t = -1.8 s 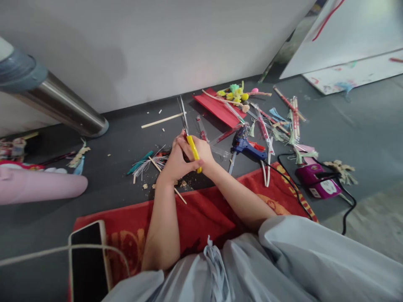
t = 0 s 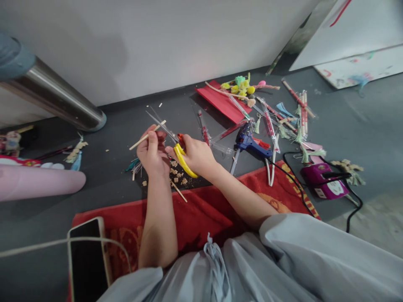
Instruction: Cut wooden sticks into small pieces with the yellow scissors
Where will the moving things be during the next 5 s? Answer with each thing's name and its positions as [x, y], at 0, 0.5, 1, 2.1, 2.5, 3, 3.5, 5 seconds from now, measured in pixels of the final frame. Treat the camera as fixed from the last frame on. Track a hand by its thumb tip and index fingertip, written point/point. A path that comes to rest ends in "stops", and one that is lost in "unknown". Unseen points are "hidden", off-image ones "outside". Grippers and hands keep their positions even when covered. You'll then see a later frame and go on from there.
left hand: [151, 129]/[155, 128] [152, 129]/[155, 128] [149, 127]/[155, 129] [153, 127]/[160, 131] [152, 128]/[161, 138] stops

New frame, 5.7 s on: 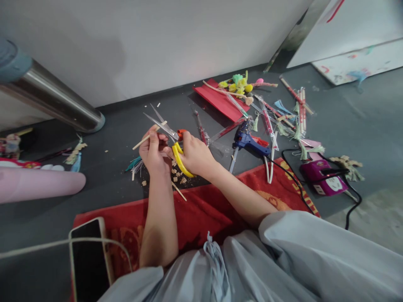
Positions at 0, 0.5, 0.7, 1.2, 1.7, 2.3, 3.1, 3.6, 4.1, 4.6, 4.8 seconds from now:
left hand: [152, 128]/[157, 128] [152, 127]/[158, 129] [151, 128]/[157, 128] [152, 126]/[159, 134] [153, 127]/[158, 131] [149, 127]/[162, 135] [150, 125]/[162, 137] [148, 126]/[161, 142] [151, 127]/[159, 135] [150, 127]/[156, 131] [151, 126]/[160, 134]

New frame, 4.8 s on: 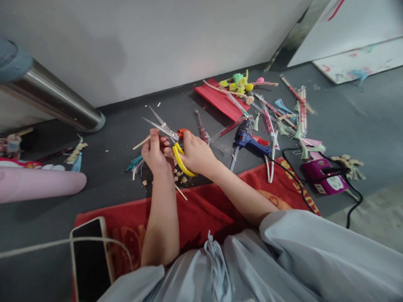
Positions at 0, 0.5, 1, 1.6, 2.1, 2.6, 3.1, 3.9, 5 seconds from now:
right hand: [163, 150]/[180, 140] [165, 146]/[180, 143] [166, 147]/[182, 145] [164, 147]/[182, 145] [163, 151]/[179, 138] [165, 148]/[179, 141] [166, 148]/[180, 141] [166, 149]/[180, 137] [168, 140]/[180, 154]

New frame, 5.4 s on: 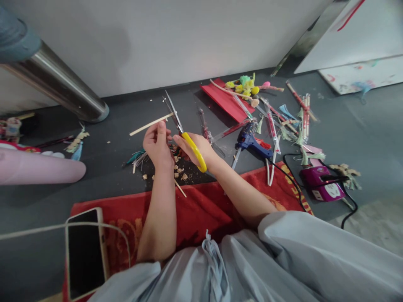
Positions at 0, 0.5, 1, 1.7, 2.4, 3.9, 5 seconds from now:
yellow-handled scissors: [184, 134] [183, 134] [183, 134] [181, 136] [177, 140] [186, 133] [184, 138]
thin wooden stick: [152, 124] [152, 124] [152, 124] [148, 128] [146, 132] [157, 124] [160, 134]
left hand: [160, 118]/[165, 122] [160, 119]/[165, 123] [160, 119]/[164, 123] [162, 120]/[161, 119] [159, 120]/[162, 121] [167, 124]/[175, 131] [166, 126]/[171, 130]
right hand: [173, 136]/[181, 150] [173, 137]/[182, 149] [173, 137]/[181, 149] [170, 140]/[179, 150] [164, 146]/[178, 151] [174, 135]/[186, 140] [173, 143]/[188, 146]

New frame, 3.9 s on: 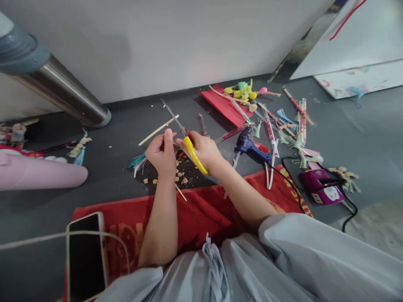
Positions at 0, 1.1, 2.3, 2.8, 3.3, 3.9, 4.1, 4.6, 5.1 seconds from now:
yellow-handled scissors: [186, 138] [184, 143] [193, 136] [201, 127] [190, 140] [190, 138] [192, 137] [193, 137] [195, 135]
thin wooden stick: [159, 130] [161, 139] [170, 143] [162, 142] [167, 141] stops
left hand: [168, 130]/[176, 136] [167, 132]/[171, 135] [183, 136]/[183, 127] [158, 132]/[169, 132] [171, 134]/[176, 134] [170, 139]/[177, 138] [170, 139]/[177, 138] [170, 138]/[178, 136] [173, 133]/[178, 127]
right hand: [174, 140]/[186, 145] [173, 148]/[188, 151] [189, 141]/[204, 133] [194, 133]/[208, 126] [184, 149]/[197, 139] [184, 146]/[197, 136] [185, 144]/[197, 133] [187, 144]/[201, 136] [186, 141]/[202, 140]

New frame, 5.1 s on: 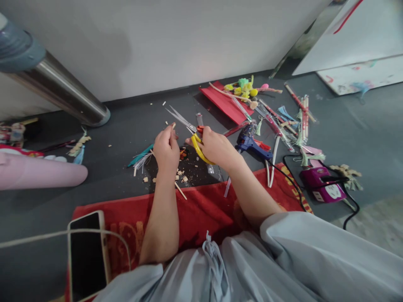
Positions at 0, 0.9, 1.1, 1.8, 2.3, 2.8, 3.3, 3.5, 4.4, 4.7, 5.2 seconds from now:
yellow-handled scissors: [195, 133] [191, 139] [192, 139] [188, 136] [190, 132] [190, 133] [187, 133] [181, 138] [177, 143] stops
thin wooden stick: [166, 139] [167, 139] [168, 139] [163, 134] [165, 115] [166, 116] [162, 118] [154, 127] [150, 133] stops
left hand: [173, 131]/[177, 125] [175, 132]/[181, 127] [175, 132]/[181, 128] [163, 131]/[165, 125] [177, 129]/[181, 127] [203, 157]/[191, 122] [202, 154]/[187, 119] [174, 134]/[174, 116] [148, 124]/[156, 126] stops
right hand: [186, 140]/[202, 138] [181, 148]/[197, 141] [181, 148]/[197, 141] [178, 139]/[195, 143] [180, 131]/[184, 145] [180, 134]/[183, 141] [178, 134]/[182, 141] [171, 143]/[182, 145] [163, 150]/[181, 147] [163, 151]/[180, 145] [164, 149]/[179, 151]

